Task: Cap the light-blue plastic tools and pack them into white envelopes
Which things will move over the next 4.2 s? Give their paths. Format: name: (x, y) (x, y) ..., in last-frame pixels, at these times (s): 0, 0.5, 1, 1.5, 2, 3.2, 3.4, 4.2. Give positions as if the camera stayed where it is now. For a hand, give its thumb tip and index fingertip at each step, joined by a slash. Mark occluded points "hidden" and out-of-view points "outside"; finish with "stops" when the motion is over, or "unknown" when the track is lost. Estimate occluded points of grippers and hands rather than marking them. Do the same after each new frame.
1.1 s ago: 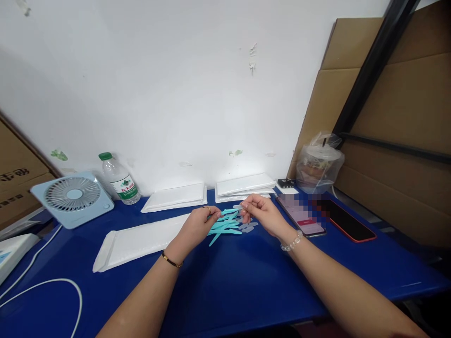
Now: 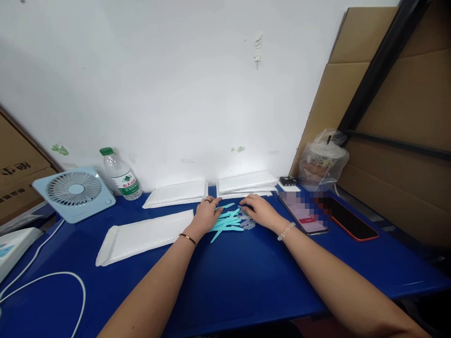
light-blue plastic tool: hidden hidden (226, 222) (224, 215) (225, 215) (225, 213) stops
light-blue plastic tool: hidden hidden hidden hidden hidden (224, 228) (224, 228) (224, 218)
pile of light-blue plastic tools: (227, 223) (226, 233) (228, 241) stops
left hand: (222, 208)/(222, 200) (244, 248)/(245, 223) (223, 223)/(222, 226) (222, 217)/(219, 220) (224, 217)/(221, 220) (224, 214)/(221, 215) (226, 213)/(224, 215) (222, 219)/(219, 220)
right hand: (244, 207)/(239, 205) (252, 206)/(251, 207) (247, 207)/(249, 205) (244, 208)/(246, 206) (241, 210)/(242, 209) (246, 210)/(246, 212) (241, 210)/(240, 213) (245, 214)/(244, 216)

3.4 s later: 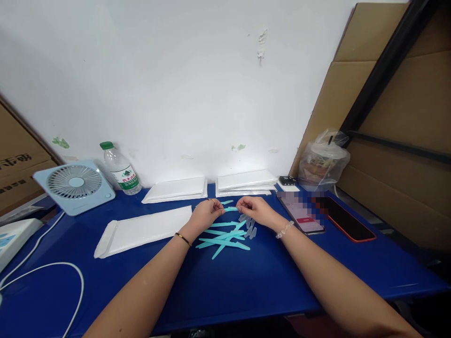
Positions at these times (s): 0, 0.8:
light-blue plastic tool: (222, 224) (222, 215)

